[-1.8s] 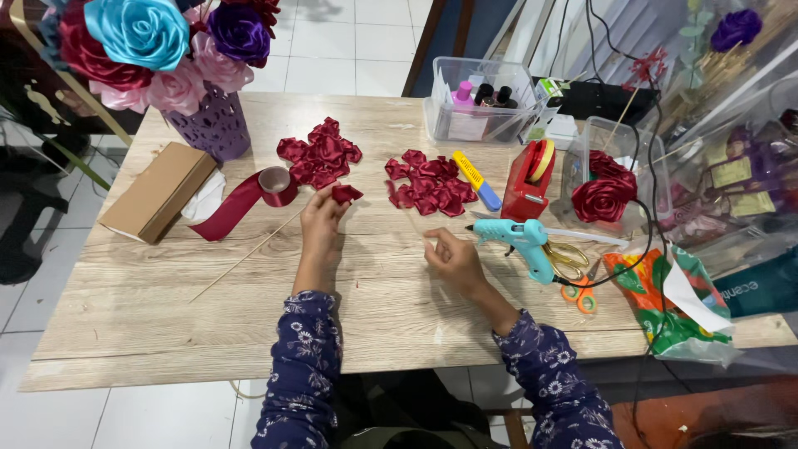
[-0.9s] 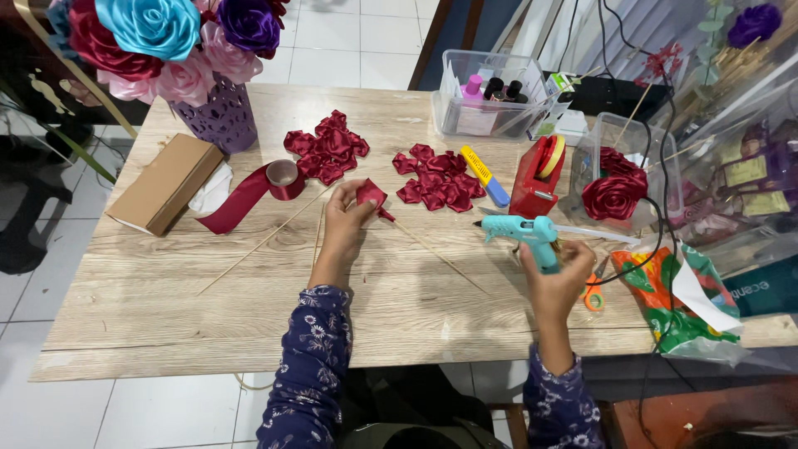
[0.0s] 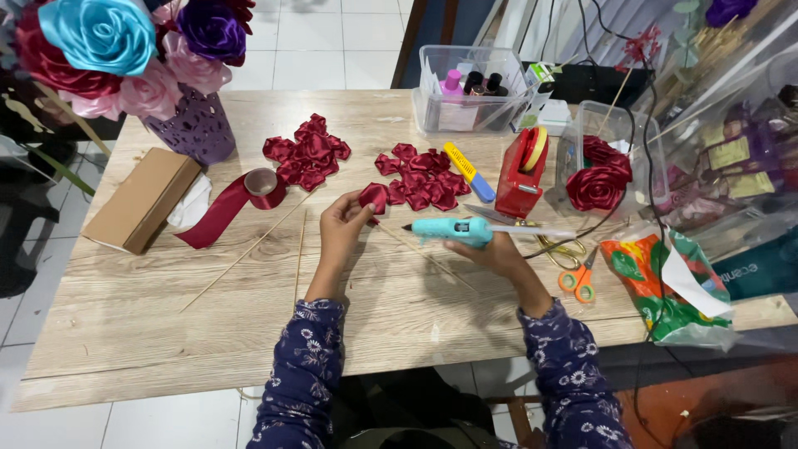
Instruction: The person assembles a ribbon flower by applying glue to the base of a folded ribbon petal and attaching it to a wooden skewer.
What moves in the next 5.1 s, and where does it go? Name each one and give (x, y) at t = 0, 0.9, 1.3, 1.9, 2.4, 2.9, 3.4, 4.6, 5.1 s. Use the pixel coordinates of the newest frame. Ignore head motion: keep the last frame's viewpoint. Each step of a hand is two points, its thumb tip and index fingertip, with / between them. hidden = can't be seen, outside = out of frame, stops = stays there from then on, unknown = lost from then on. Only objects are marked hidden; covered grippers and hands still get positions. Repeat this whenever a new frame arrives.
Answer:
turquoise hot glue gun: (461, 231) (454, 237) (457, 231) (464, 225) (465, 225) (464, 228) (458, 236) (479, 222) (495, 225)
folded red ribbon petal: (373, 197) (395, 212) (396, 213) (398, 216) (399, 216) (399, 216) (398, 215) (392, 206) (340, 190)
left hand: (377, 207)/(368, 190) (400, 221)/(391, 206) (398, 223)/(393, 207) (400, 224)/(394, 208) (400, 225)/(394, 207) (400, 224)/(394, 208) (400, 225)/(395, 208) (391, 216)/(384, 201) (338, 195)/(336, 185)
right hand: (450, 252)/(459, 235) (438, 246)/(450, 240) (439, 238)/(455, 236) (452, 240)/(471, 246) (455, 245)/(476, 252) (446, 241)/(467, 243) (444, 249)/(462, 249) (453, 234)/(474, 232) (477, 251)/(497, 235)

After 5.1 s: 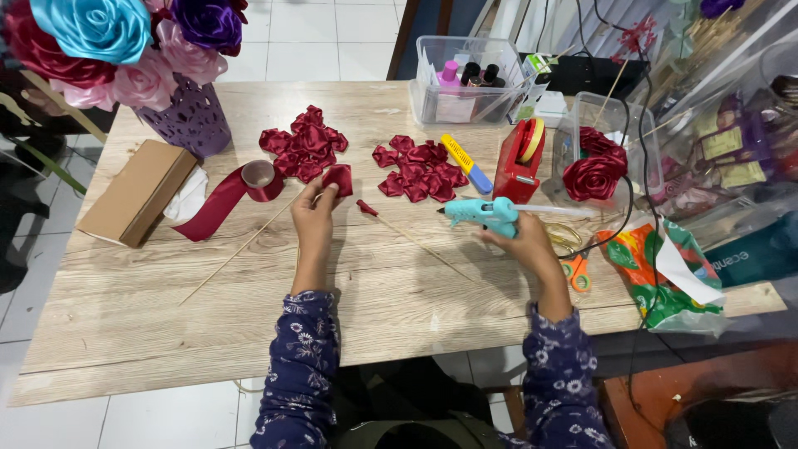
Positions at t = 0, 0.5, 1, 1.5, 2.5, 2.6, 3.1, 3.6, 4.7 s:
folded red ribbon petal: (337, 181) (336, 183) (358, 190) (365, 200) (367, 200) (365, 201) (368, 201) (367, 204) (362, 205)
wooden skewer with red ribbon bud: (418, 244) (418, 244) (422, 221) (422, 223) (426, 225) (426, 225) (431, 225) (428, 228) (426, 233)
left hand: (335, 186)/(333, 176) (332, 185)/(331, 177) (357, 188)/(352, 179) (361, 197)/(359, 183) (358, 195)/(353, 174) (345, 193)/(349, 174) (352, 203)/(350, 171) (353, 209)/(351, 169) (363, 210)/(354, 177)
right hand: (474, 240)/(493, 224) (405, 251)/(410, 237) (425, 221)/(425, 218) stops

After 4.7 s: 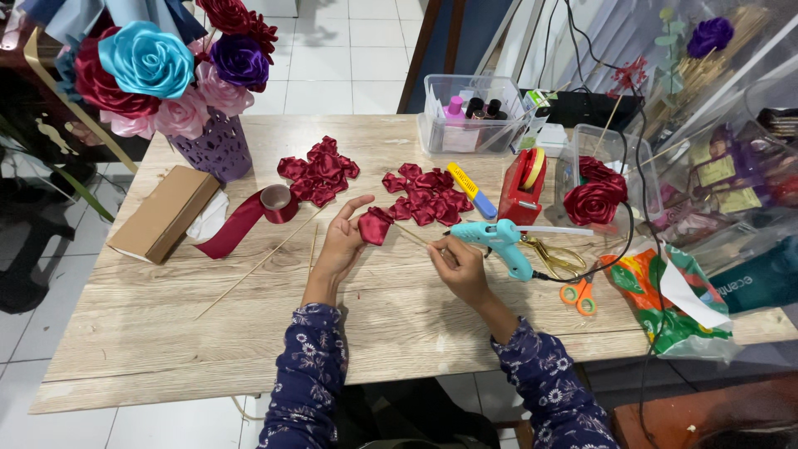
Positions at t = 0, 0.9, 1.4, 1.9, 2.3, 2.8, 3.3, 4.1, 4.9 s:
folded red ribbon petal: (373, 228) (386, 233) (391, 234) (392, 234) (391, 234) (389, 236) (395, 236) stops
wooden skewer with red ribbon bud: (430, 247) (439, 250) (441, 253) (443, 251) (444, 251) (444, 252) (447, 248) (454, 254) (455, 257)
left hand: (374, 233)/(366, 202) (392, 226)/(381, 208) (396, 232)/(387, 211) (389, 228)/(385, 212) (397, 231)/(386, 211) (396, 230)/(382, 213) (408, 234)/(392, 215) stops
right hand: (431, 248)/(431, 245) (416, 240)/(408, 226) (417, 241)/(407, 227) (423, 240)/(406, 228) (423, 240)/(405, 229) (421, 241)/(400, 233) (414, 235)/(413, 230) stops

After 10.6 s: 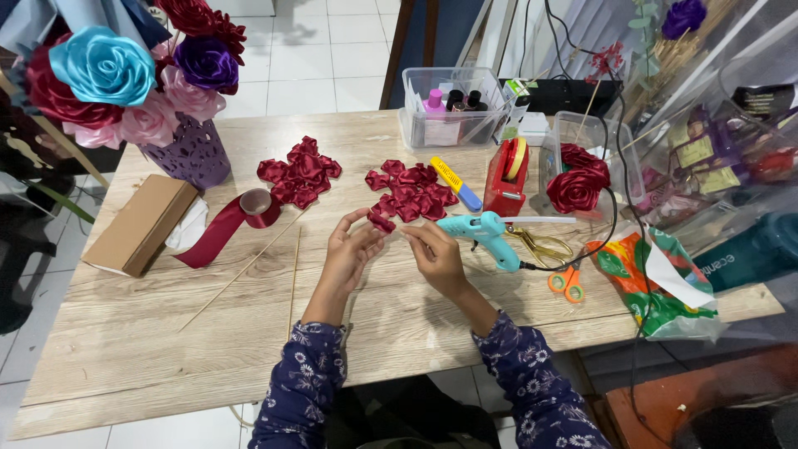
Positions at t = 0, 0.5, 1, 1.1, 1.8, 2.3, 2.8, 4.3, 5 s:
folded red ribbon petal: (380, 222) (382, 214) (383, 214) (385, 215) (342, 202) (348, 195) (349, 203) (361, 205) (385, 181)
wooden skewer with red ribbon bud: (433, 247) (430, 248) (427, 252) (425, 255) (382, 255) (380, 248) (379, 256) (384, 252) (402, 237)
left hand: (375, 234)/(367, 212) (388, 231)/(380, 217) (394, 228)/(397, 224) (393, 226)/(402, 226) (350, 214)/(360, 212) (357, 209)/(364, 199) (356, 215)/(364, 214) (372, 215)/(379, 212) (371, 224)/(359, 186)
right hand: (407, 235)/(399, 229) (406, 234)/(400, 225) (405, 239)/(398, 231) (405, 239)/(398, 231) (388, 260)/(381, 265) (391, 260)/(387, 269) (387, 263)/(386, 277) (389, 270)/(388, 275) (403, 243)/(393, 236)

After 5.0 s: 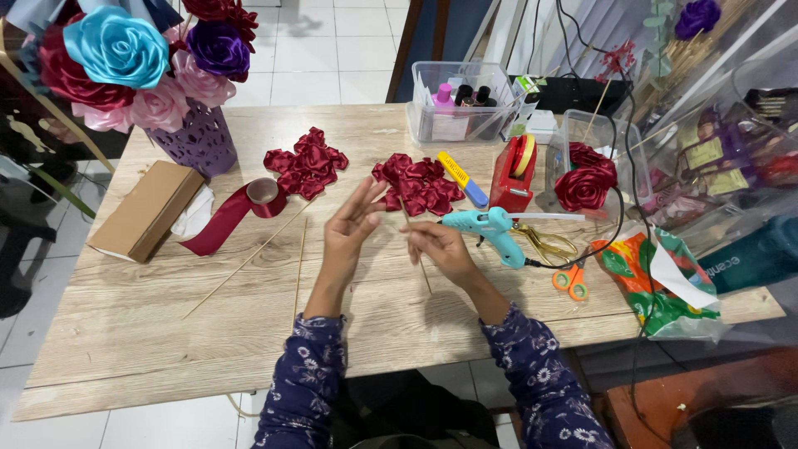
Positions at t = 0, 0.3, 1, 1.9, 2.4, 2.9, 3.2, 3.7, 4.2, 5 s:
turquoise hot glue gun: (491, 228) (491, 228) (491, 228) (491, 228) (491, 228) (491, 228) (491, 231) (482, 233) (451, 239) (459, 237)
folded red ribbon petal: (394, 175) (380, 189) (396, 242) (397, 231) (389, 222) (387, 219) (396, 226) stops
wooden skewer with red ribbon bud: (410, 231) (407, 223) (411, 246) (412, 236) (421, 235) (436, 251) (447, 264) stops
left hand: (380, 216)/(369, 178) (349, 199)/(358, 175) (389, 242)/(391, 233) (382, 238)/(387, 208) (411, 234)/(409, 218) (383, 216)/(384, 195) (393, 222)/(395, 206) (390, 222)/(392, 206) (394, 223)/(396, 208) (397, 224)/(398, 209)
right hand: (411, 237)/(401, 229) (399, 222)/(393, 210) (401, 227)/(389, 226) (411, 226)/(401, 224) (412, 230)/(405, 226) (433, 249)/(429, 246) (498, 250)/(534, 244) (452, 252)/(458, 246) (436, 254)/(456, 254) (448, 254)/(464, 255)

